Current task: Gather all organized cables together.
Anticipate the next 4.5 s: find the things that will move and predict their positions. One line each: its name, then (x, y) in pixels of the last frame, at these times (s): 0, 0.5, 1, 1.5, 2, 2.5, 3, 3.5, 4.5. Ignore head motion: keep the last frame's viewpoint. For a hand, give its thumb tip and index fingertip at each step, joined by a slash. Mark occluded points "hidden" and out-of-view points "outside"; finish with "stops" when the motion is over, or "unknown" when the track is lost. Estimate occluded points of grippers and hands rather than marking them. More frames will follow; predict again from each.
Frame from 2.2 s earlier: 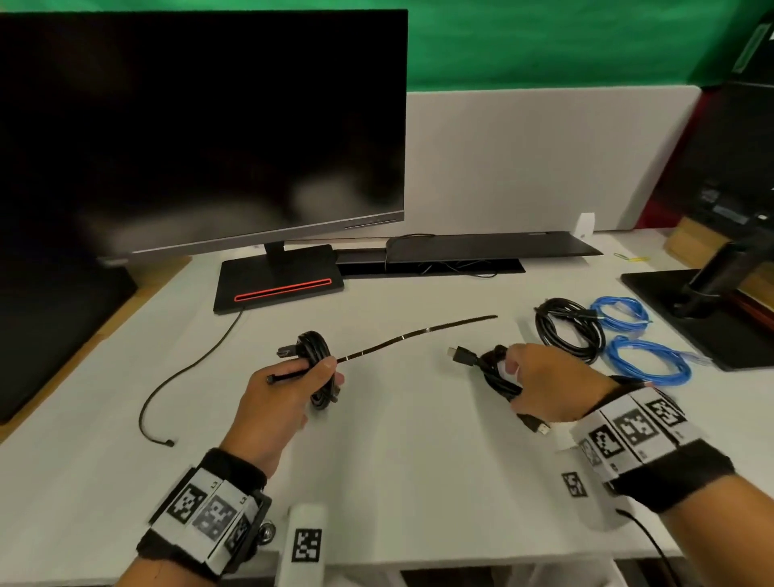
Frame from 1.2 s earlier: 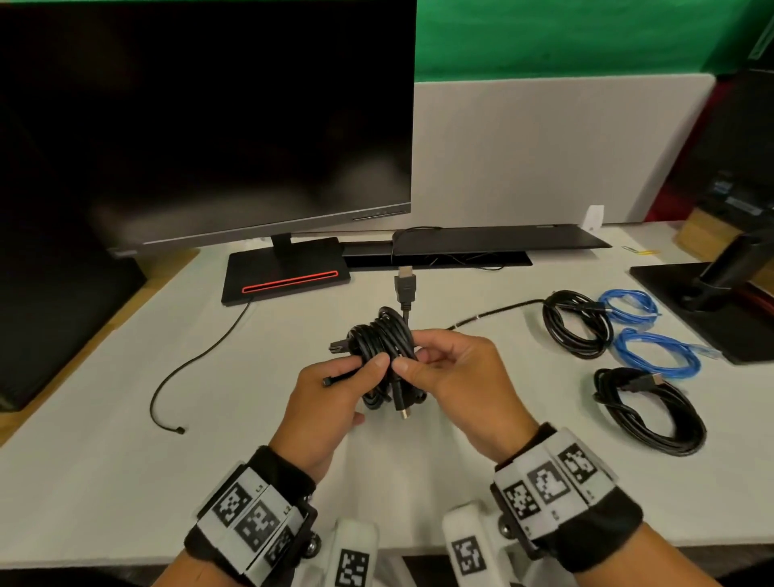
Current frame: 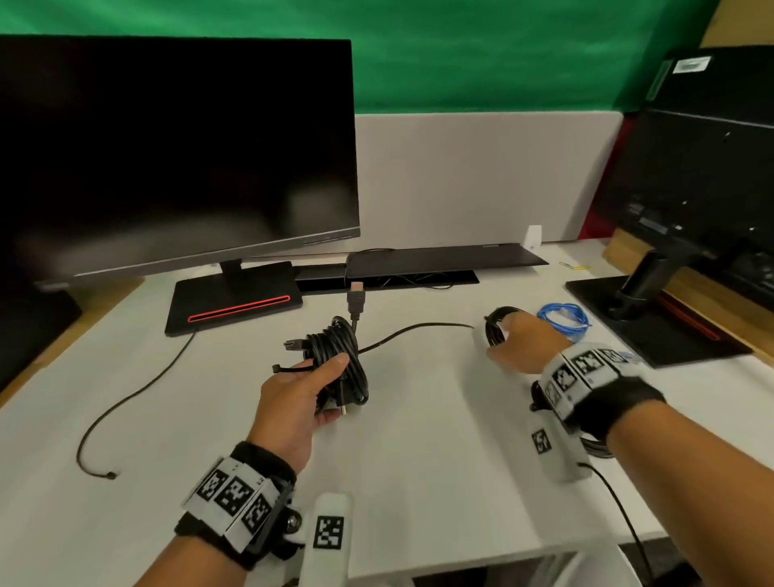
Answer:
small coiled black cable: (321, 357) (311, 351) (311, 348) (340, 356) (331, 371) (328, 369) (336, 353) (345, 355) (367, 364)
coiled black HDMI cable: (347, 362) (338, 356) (338, 355) (361, 350) (355, 367) (355, 367) (366, 356) (375, 355) (397, 363)
coiled black cable: (498, 324) (489, 323) (449, 323) (376, 358) (373, 368) (378, 369) (401, 370) (411, 364) (425, 359)
thick coiled black cable: (595, 444) (595, 444) (595, 444) (595, 444) (595, 444) (595, 444) (568, 405) (547, 351) (445, 358)
black zip tie: (382, 341) (375, 338) (374, 338) (312, 370) (439, 349) (422, 349) (421, 348) (428, 353) (475, 350)
left hand: (344, 358)/(343, 358) (332, 356)/(334, 357) (332, 354)/(335, 353) (360, 360)/(373, 361) (376, 376)/(384, 372) (381, 383)/(378, 372) (387, 368)/(380, 366) (392, 372)/(390, 368) (429, 379)/(423, 365)
right hand: (494, 349)/(501, 336) (486, 319)/(490, 316) (461, 323)/(458, 309) (386, 367)/(376, 346) (382, 386)/(359, 357) (374, 406)/(363, 347) (557, 431)/(569, 409) (543, 352)/(544, 349) (440, 381)/(429, 367)

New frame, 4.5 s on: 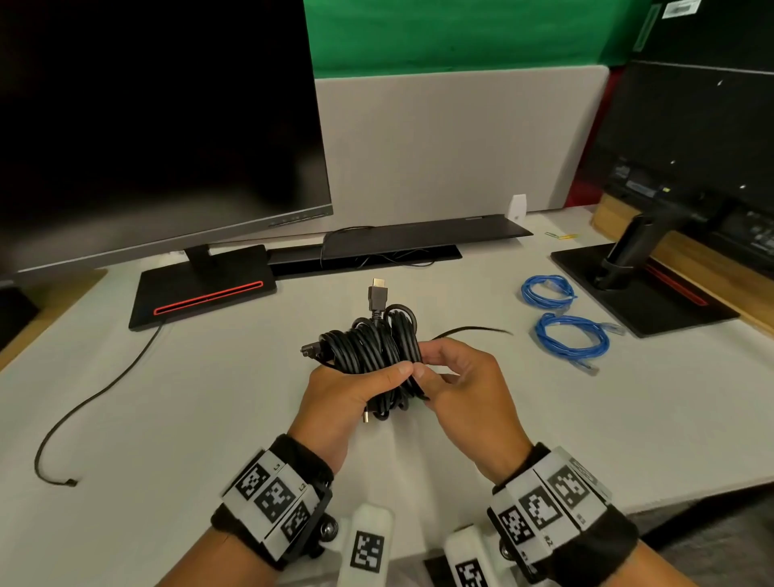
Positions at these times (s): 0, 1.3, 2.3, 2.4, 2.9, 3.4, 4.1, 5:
thick coiled black cable: (405, 347) (408, 361) (417, 360) (417, 359) (416, 362) (419, 366) (417, 360) (427, 352)
coiled blue ethernet cable: (571, 335) (571, 335) (507, 364) (492, 366) (443, 362) (429, 356) (429, 349) (441, 354)
black zip tie: (451, 332) (435, 341) (432, 342) (431, 340) (433, 335) (435, 329) (444, 323) (464, 343)
right hand: (415, 366)/(403, 352) (425, 398)/(422, 376) (495, 332)/(493, 310) (491, 343)/(476, 316) (431, 343)/(452, 327) (427, 315)/(444, 335) (465, 304)/(468, 316) (546, 323)/(550, 284)

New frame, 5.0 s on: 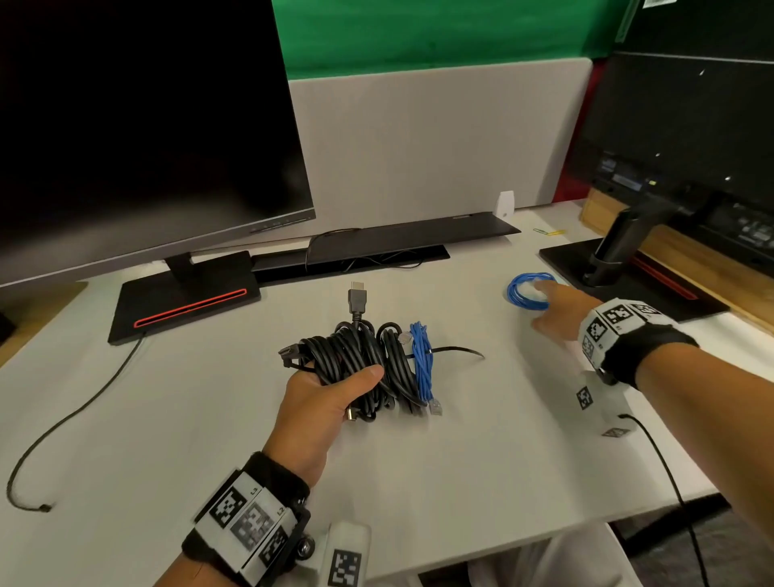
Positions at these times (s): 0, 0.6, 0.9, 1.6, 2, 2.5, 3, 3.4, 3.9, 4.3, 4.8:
small coiled black cable: (317, 358) (313, 358) (314, 358) (336, 367) (318, 379) (322, 385) (315, 402) hidden hidden hidden hidden
coiled black HDMI cable: (347, 355) (344, 354) (344, 354) (361, 372) (350, 374) (355, 377) (346, 383) (322, 408) stops
coiled black cable: (369, 352) (365, 353) (366, 353) (383, 356) (378, 360) (377, 357) (370, 363) (346, 381) stops
thick coiled black cable: (398, 366) (396, 366) (396, 366) (408, 363) (399, 364) (400, 363) (388, 370) (363, 383) stops
coiled blue ethernet cable: (422, 362) (420, 362) (421, 366) (425, 368) (411, 372) (414, 370) (393, 377) (360, 403) stops
small coiled blue ethernet cable: (530, 290) (499, 336) (467, 368) (444, 361) (432, 367) (447, 363) (425, 371) (395, 404) stops
black zip tie: (447, 349) (444, 349) (437, 356) (401, 351) (435, 338) (437, 282) (370, 313) (323, 355) stops
left hand: (372, 369)/(369, 356) (372, 367)/(370, 357) (371, 367)/(370, 358) (333, 337)/(316, 389) (319, 339)/(305, 362) (319, 347)/(314, 334) (323, 354)/(333, 345) (311, 364)/(321, 347) (308, 363)/(319, 348) (308, 363)/(318, 346) (308, 360)/(309, 360)
right hand: (534, 323)/(538, 283) (495, 319)/(498, 309) (470, 370)/(464, 347) (443, 324)/(476, 335) (446, 303)/(452, 323) (421, 304)/(405, 298) (375, 301)/(371, 308) (338, 335)/(339, 343) (341, 330)/(344, 342) (340, 331)/(341, 340) (331, 335)/(330, 341)

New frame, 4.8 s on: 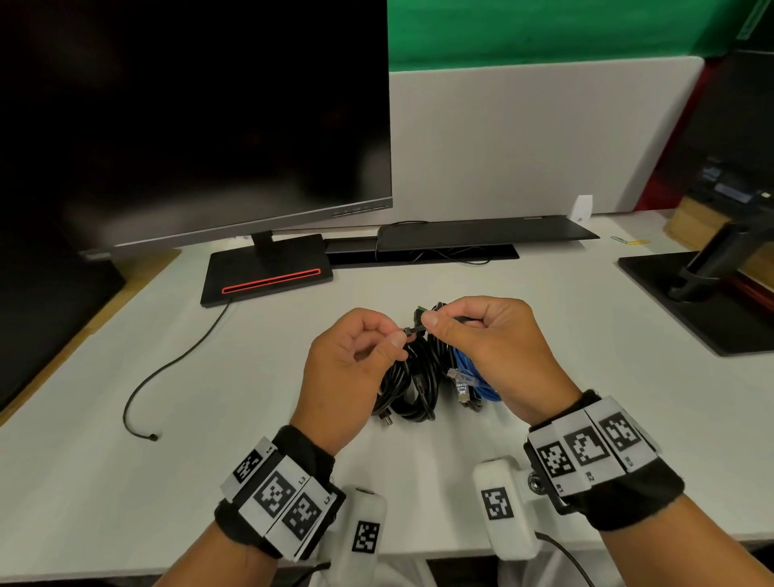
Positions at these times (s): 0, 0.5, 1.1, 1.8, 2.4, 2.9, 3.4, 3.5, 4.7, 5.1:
small coiled black cable: hidden hidden hidden (379, 386) (384, 377) (383, 361) (397, 354) (392, 351) hidden hidden
coiled black HDMI cable: (408, 384) (396, 388) (399, 395) (404, 383) (402, 374) (400, 363) (416, 353) (412, 352) hidden hidden
coiled black cable: (433, 362) hidden hidden (424, 331) (424, 325) (419, 353) (437, 345) (431, 337) hidden hidden
thick coiled black cable: (447, 362) hidden hidden (459, 376) (456, 379) (438, 371) (454, 364) (448, 354) (459, 318) (458, 318)
coiled blue ethernet cable: (467, 373) (442, 378) (440, 377) (460, 348) (454, 353) (452, 364) (470, 355) (459, 349) (470, 346) (469, 347)
small coiled blue ethernet cable: (486, 385) hidden hidden (472, 339) (465, 344) (465, 354) (482, 344) (473, 340) stops
black zip tie: (414, 330) (414, 333) (412, 337) (411, 327) (413, 334) (406, 327) (426, 320) (423, 323) (442, 345) (444, 345)
left hand: (397, 336)/(400, 336) (392, 336)/(402, 331) (398, 340)/(405, 342) (378, 326)/(381, 330) (372, 346)/(376, 350) (365, 337)/(368, 341) (379, 327)/(383, 333) (374, 330)/(371, 336) (413, 349)/(413, 362) (422, 348)/(412, 362)
right hand: (423, 315)/(424, 320) (401, 341)/(393, 324) (406, 351)/(402, 335) (463, 339)/(464, 293) (445, 349)/(451, 351) unknown

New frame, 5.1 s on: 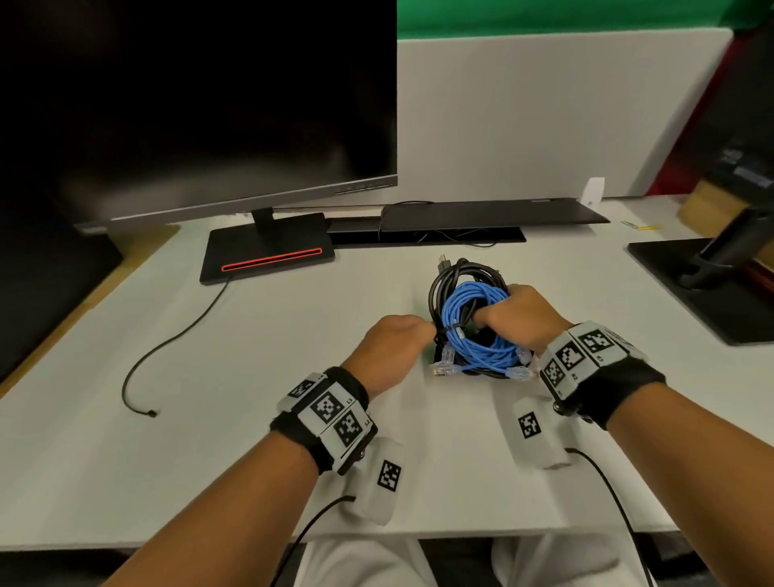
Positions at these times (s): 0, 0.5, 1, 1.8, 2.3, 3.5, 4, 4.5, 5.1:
thick coiled black cable: (462, 301) (457, 299) (449, 300) (448, 296) (442, 296) (429, 294) (444, 295) (447, 305) (404, 306)
coiled blue ethernet cable: (473, 330) (465, 327) (461, 322) (460, 320) (453, 318) (423, 308) (427, 310) (429, 313) (390, 321)
small coiled blue ethernet cable: (481, 324) (473, 321) (468, 316) (467, 314) (459, 312) (430, 304) (428, 302) (417, 308) (380, 318)
black zip tie: (447, 328) (447, 323) (434, 321) (446, 318) (433, 317) (360, 320) (398, 314) (375, 344) (349, 379)
black zip tie: (160, 345) (160, 345) (160, 345) (160, 345) (160, 345) (293, 275) (374, 320) hidden hidden
left hand: (425, 331)/(414, 345) (426, 326)/(406, 344) (421, 324)/(424, 329) (430, 323)/(410, 340) (420, 322)/(392, 344) (258, 294)/(272, 294) (356, 299)/(370, 314) (404, 300)/(409, 318) (400, 325)/(400, 339)
right hand: (469, 323)/(484, 312) (469, 316)/(482, 309) (455, 321)/(455, 250) (468, 303)/(470, 280) (460, 300)/(473, 279) (419, 307)/(446, 259) (469, 269)/(470, 301) (467, 270)/(450, 318) (450, 320)/(443, 305)

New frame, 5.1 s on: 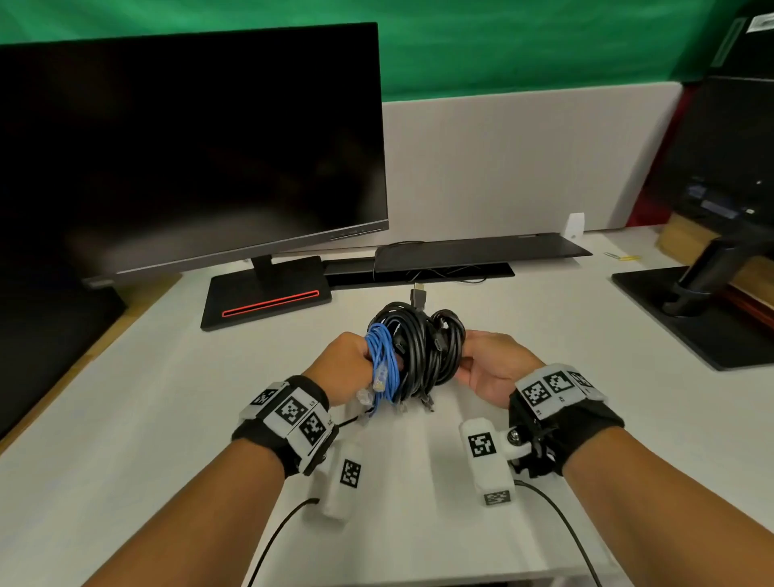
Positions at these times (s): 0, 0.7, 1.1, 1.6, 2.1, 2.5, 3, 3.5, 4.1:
small coiled black cable: (446, 345) (449, 349) (449, 350) (447, 354) (445, 371) (442, 374) (441, 377) (435, 383) (434, 376)
thick coiled black cable: (399, 345) (397, 350) (396, 350) (396, 355) (402, 373) (397, 376) (395, 379) (389, 384) (389, 383)
coiled blue ethernet cable: (386, 361) (378, 364) (376, 365) (378, 370) (381, 392) (377, 394) (374, 388) (367, 392) (367, 393)
black zip tie: hidden (343, 348) (347, 345) (461, 294) (421, 319) (416, 323) (416, 327) (412, 330) (423, 336)
left hand: (396, 364)/(395, 378) (331, 338)/(348, 347) (338, 335)/(356, 344) (386, 303)/(402, 307) (406, 320)/(423, 306) (405, 325)/(422, 309) (406, 330)/(418, 311) (410, 337)/(414, 321) (404, 334)/(410, 327)
right hand: (444, 357)/(437, 342) (477, 307)/(462, 316) (481, 305)/(466, 310) (466, 302)/(452, 298) (432, 325)/(429, 329) (429, 323)/(423, 331) (423, 330)/(422, 335) (421, 334)/(415, 337) (439, 337)/(428, 339)

